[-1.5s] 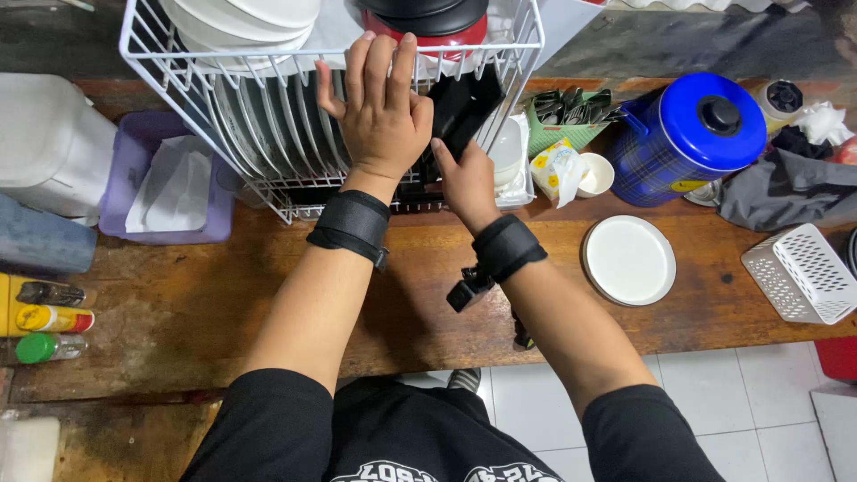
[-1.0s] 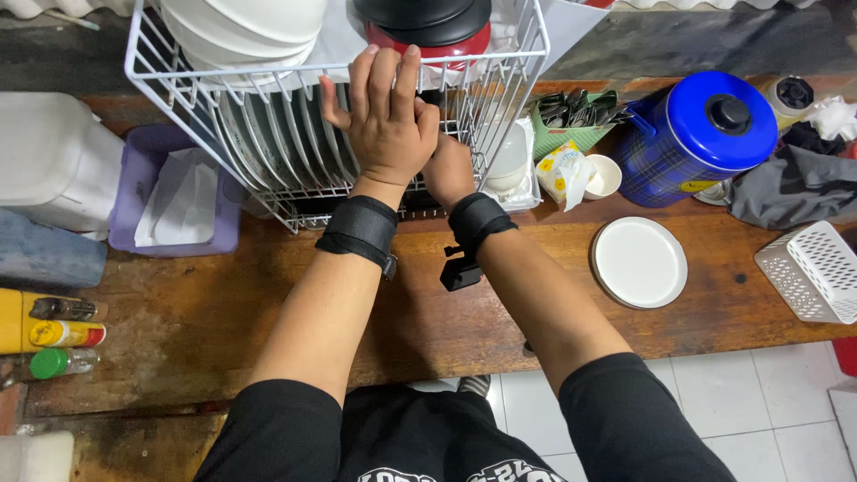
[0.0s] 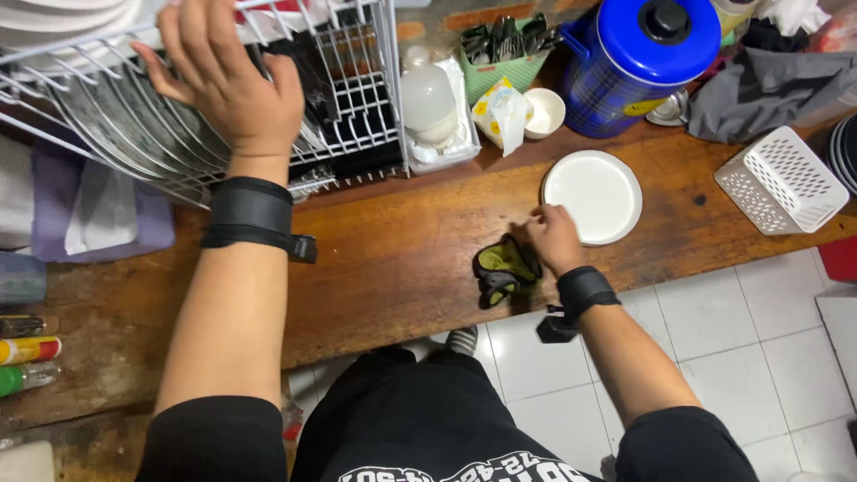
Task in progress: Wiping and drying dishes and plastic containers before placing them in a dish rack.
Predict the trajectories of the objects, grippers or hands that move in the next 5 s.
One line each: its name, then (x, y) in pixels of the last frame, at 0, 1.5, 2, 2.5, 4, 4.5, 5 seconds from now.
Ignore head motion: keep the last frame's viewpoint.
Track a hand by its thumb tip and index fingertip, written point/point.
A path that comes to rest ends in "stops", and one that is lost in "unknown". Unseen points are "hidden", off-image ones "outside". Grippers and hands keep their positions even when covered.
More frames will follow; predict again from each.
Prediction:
stacked white plates: (592, 197) (570, 232) (468, 173) (382, 105) (325, 59) (332, 72) (332, 87)
right hand: (526, 223)/(530, 213) (577, 270)/(573, 256) (509, 217)/(498, 187) (401, 143)/(396, 122) (305, 61)/(315, 43) (322, 89)/(344, 74) (492, 276)/(486, 250)

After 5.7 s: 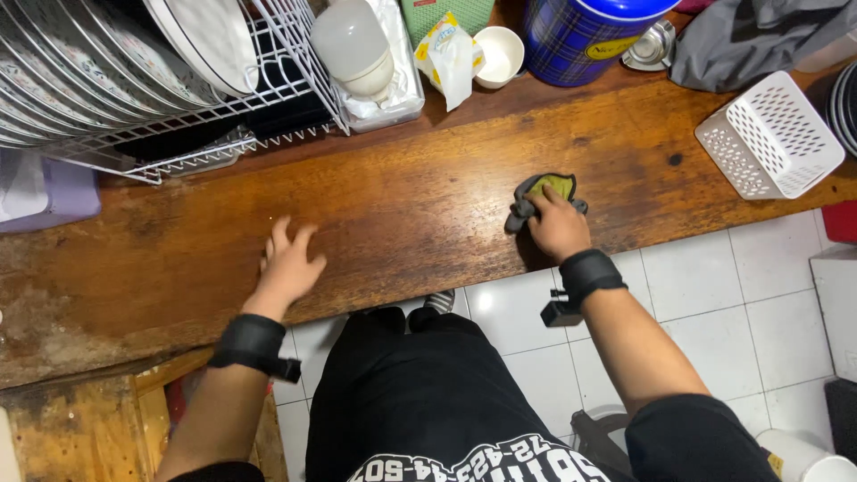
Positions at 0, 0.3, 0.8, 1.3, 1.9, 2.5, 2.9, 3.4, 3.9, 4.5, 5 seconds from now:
green and gray cloth: (544, 201) (513, 162) (486, 181) (486, 181) (486, 181) (515, 154) (507, 208) (417, 258) (411, 272) (399, 249) (392, 245)
small white cup: (497, 56) (497, 56) (500, 70) (518, 85) (485, 62) stops
yellow and white tissue pack: (447, 59) (447, 59) (447, 59) (447, 59) (440, 77) stops
left hand: (323, 260)/(313, 228) (315, 284)/(307, 250) (307, 287)/(308, 254) (308, 290)/(308, 253) (309, 289)/(311, 253) (311, 286)/(310, 248) (314, 286)/(311, 250) (380, 264)/(374, 207) (367, 269)/(360, 261) (344, 308)/(346, 294) (350, 242)/(340, 235)
right hand: (532, 217)/(528, 194) (480, 177)/(490, 154) (490, 103)/(501, 97) (492, 102)/(499, 108) (454, 109)/(464, 70) (474, 162)/(480, 138) (501, 219)/(503, 198) (455, 278)/(420, 251) (460, 278)/(440, 240) (472, 277)/(462, 264) (439, 212)/(440, 194)

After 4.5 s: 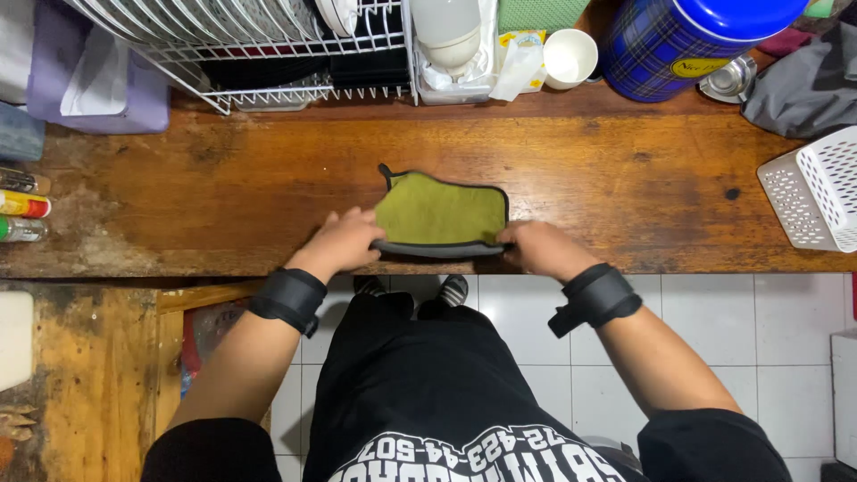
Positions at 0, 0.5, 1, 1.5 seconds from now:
left hand: (375, 258)/(379, 246) (393, 197)/(385, 188) (423, 216)/(402, 236) (423, 217)/(400, 233)
right hand: (507, 255)/(499, 241) (490, 184)/(494, 168) (441, 216)/(463, 230) (438, 208)/(459, 231)

